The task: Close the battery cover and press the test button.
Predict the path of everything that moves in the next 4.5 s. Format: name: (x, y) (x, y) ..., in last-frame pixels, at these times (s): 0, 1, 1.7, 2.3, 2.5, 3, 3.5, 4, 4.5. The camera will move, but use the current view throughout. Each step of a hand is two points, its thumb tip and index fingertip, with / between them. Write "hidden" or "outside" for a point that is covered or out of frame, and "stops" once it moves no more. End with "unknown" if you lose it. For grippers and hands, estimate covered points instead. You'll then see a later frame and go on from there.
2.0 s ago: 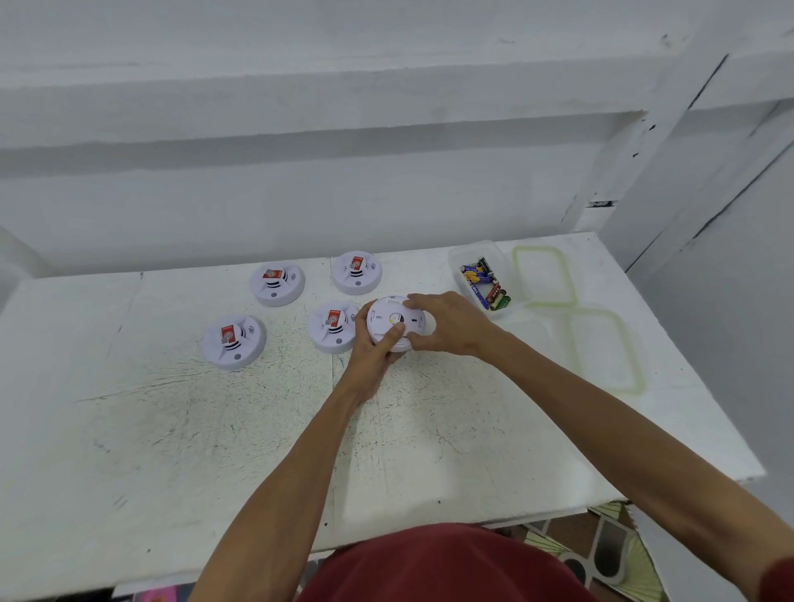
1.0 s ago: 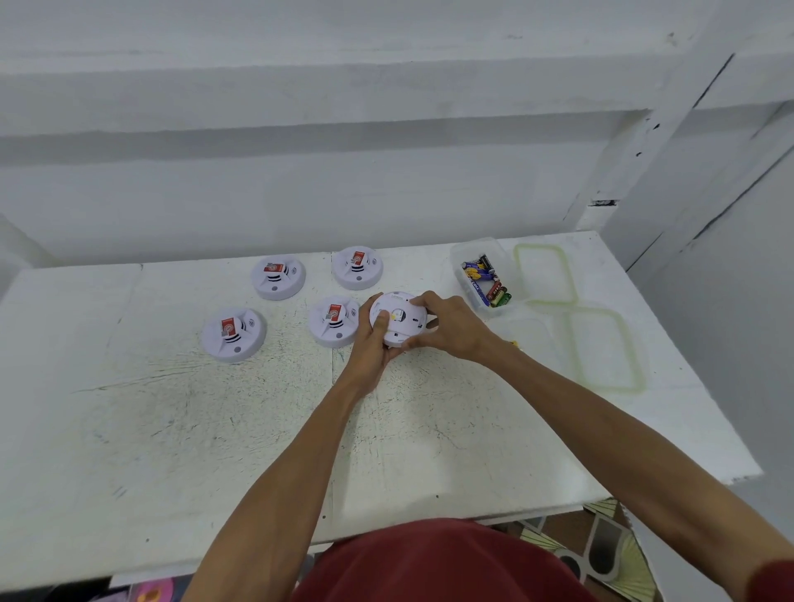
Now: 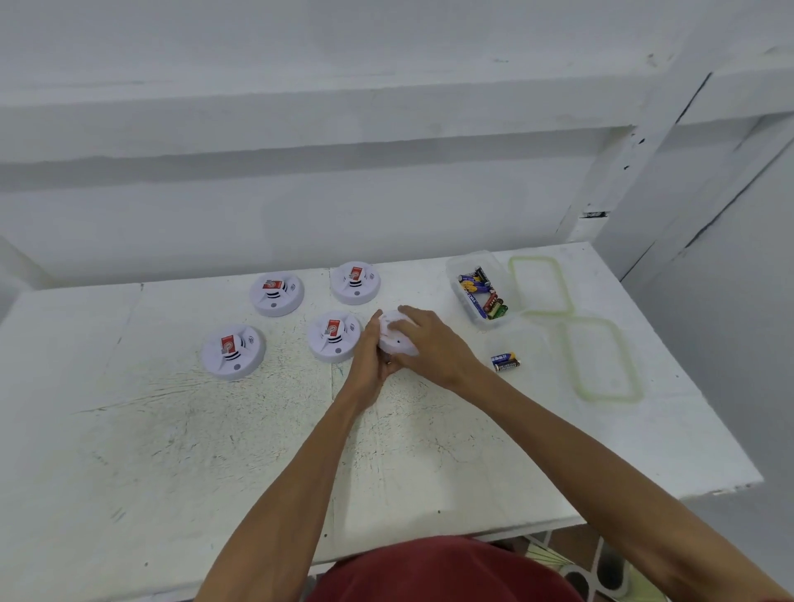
white round smoke detector: (397, 334) (407, 315) (405, 325) (408, 329) stops
left hand: (377, 321)/(392, 317) (395, 333)/(397, 317) (409, 348)/(391, 311) (414, 350)/(392, 313) (418, 347)/(394, 312) (416, 349)/(394, 313) (387, 331)/(394, 310) (387, 328)/(395, 321) (394, 334)/(400, 339)
right hand: (391, 354)/(392, 318) (415, 321)/(436, 304) (423, 320)/(420, 324) (426, 322)/(418, 334) stops

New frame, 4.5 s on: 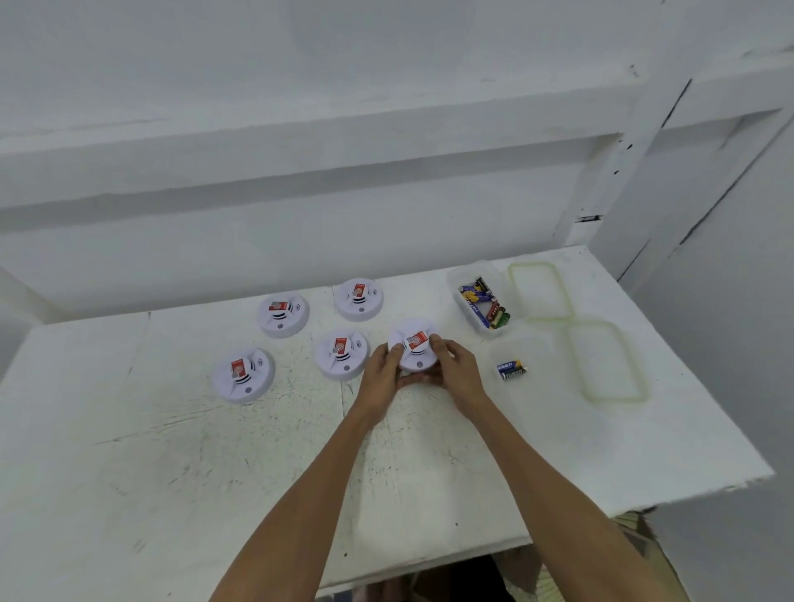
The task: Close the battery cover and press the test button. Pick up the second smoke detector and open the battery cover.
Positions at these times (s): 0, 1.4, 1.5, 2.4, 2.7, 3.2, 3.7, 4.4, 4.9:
white round smoke detector: (416, 345) (418, 348) (418, 349) (373, 311) (312, 293) (230, 302) (220, 321) (215, 333) (213, 335)
left hand: (401, 349)/(407, 352) (404, 349)/(403, 332) (403, 350)/(403, 331) (350, 308)/(351, 291) (289, 295)/(288, 278) (203, 307)/(202, 298) (194, 325)/(188, 317) (212, 351)/(200, 341) (251, 324)/(243, 301)
right hand: (434, 338)/(423, 348) (436, 342)/(425, 354) (436, 342)/(425, 355) (389, 301)/(390, 303) (323, 280)/(327, 280) (233, 285)/(240, 285) (222, 305)/(229, 305) (234, 321)/(226, 330) (271, 332)/(293, 294)

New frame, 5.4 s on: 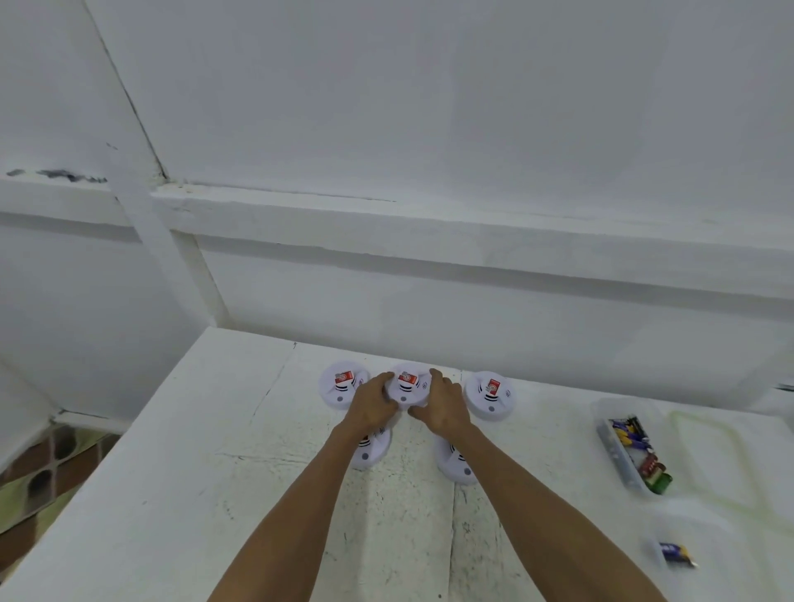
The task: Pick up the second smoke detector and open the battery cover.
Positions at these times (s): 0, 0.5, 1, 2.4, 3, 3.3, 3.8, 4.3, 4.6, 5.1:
white round smoke detector: (408, 385) (418, 366) (507, 378) (561, 473) (559, 470) (556, 464) stops
white plastic battery cover: hidden hidden (515, 376) (572, 473) (573, 472) (569, 465) (565, 465) (570, 468) (575, 474) (582, 471)
left hand: (397, 401)/(392, 381) (406, 383)/(400, 356) (496, 371)/(483, 389) (540, 450)/(557, 457) (539, 461)/(549, 455) (537, 458)/(547, 453) (540, 458)/(546, 454) (539, 459)/(546, 453) (541, 458)/(550, 453) (532, 450)/(533, 435)
right hand: (406, 412)/(427, 385) (418, 368)/(436, 361) (528, 372)/(525, 381) (547, 477)/(579, 456) (548, 469)/(583, 461) (545, 463)/(580, 463) (543, 462)/(574, 461) (539, 478)/(579, 462) (539, 486)/(578, 468) (545, 466)/(586, 470)

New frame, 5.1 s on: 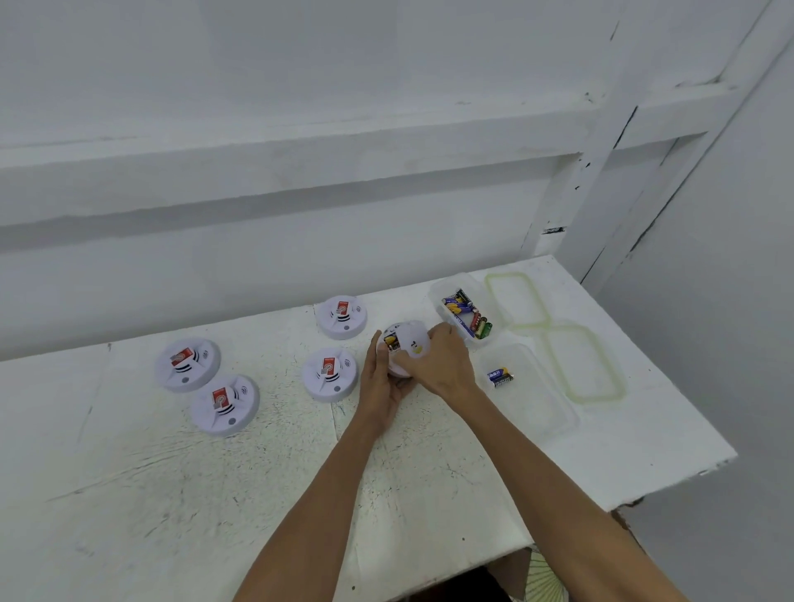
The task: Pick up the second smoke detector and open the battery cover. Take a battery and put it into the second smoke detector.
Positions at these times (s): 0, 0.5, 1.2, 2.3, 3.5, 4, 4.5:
white plastic battery cover: (413, 343) (431, 362) hidden hidden (440, 385) stops
blue and yellow battery: (392, 340) (391, 335) (408, 342) (425, 347) (432, 340) (503, 327) (510, 362)
black battery: hidden (395, 342) (406, 351) (415, 347) (421, 353) stops
left hand: (385, 346)/(386, 334) (376, 348)/(371, 335) (384, 343)/(403, 342) (397, 349)/(394, 337) (405, 351)/(402, 341) stops
right hand: (394, 353)/(428, 344) (425, 374)/(444, 362) (417, 345)/(421, 327) (411, 349)/(422, 334) (428, 339)/(430, 336) (497, 325)/(501, 327) (510, 356)/(518, 365)

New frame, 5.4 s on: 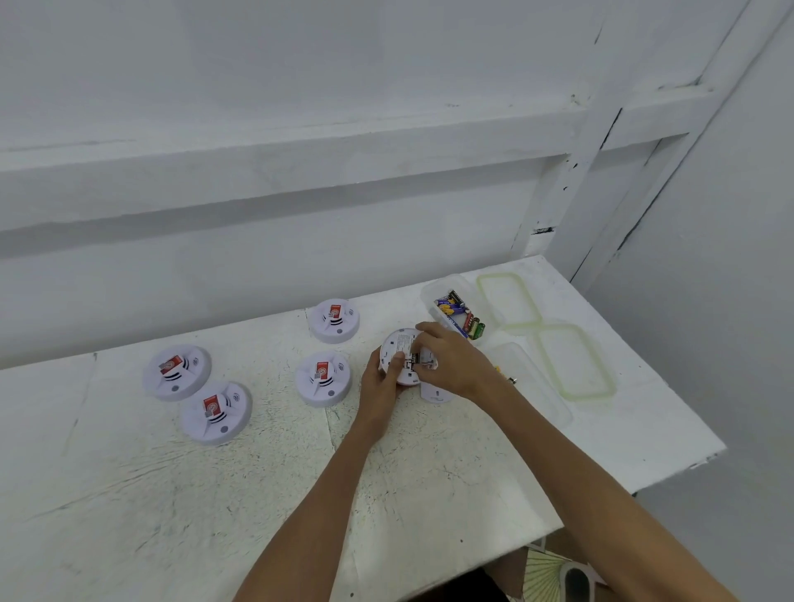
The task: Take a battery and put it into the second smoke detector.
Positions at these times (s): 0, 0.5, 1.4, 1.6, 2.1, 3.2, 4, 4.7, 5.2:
black battery: (414, 357) (414, 355) (430, 341) (469, 333) (503, 374) (513, 386) stops
blue and yellow battery: hidden hidden hidden hidden hidden hidden (458, 314) (432, 316) (421, 331)
right hand: (418, 365)/(417, 351) (412, 369)/(417, 351) (444, 349)/(430, 327) (484, 336)/(468, 324) (507, 375)/(492, 371) (466, 327)/(457, 320) (467, 327)/(461, 328) (423, 314)/(432, 311) (409, 334)/(425, 326)

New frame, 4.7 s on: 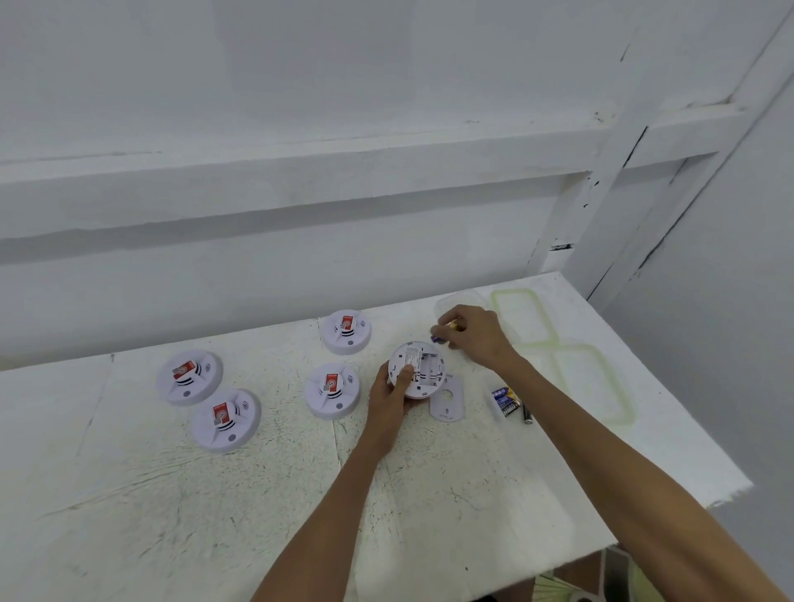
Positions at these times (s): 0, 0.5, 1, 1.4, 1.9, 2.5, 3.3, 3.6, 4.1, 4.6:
blue and yellow battery: (444, 333) (433, 348) (433, 355) (433, 362) stops
blue and yellow battery: hidden hidden hidden hidden hidden (460, 322) (430, 334) (420, 361) stops
right hand: (435, 330)/(444, 328) (420, 350)/(437, 342) (426, 366)/(433, 367) (428, 371)/(424, 360) (480, 328)/(470, 322) (467, 321)/(471, 325) (429, 333)/(424, 324) (419, 375)/(422, 369) (416, 378)/(426, 336) (419, 364)/(434, 354)

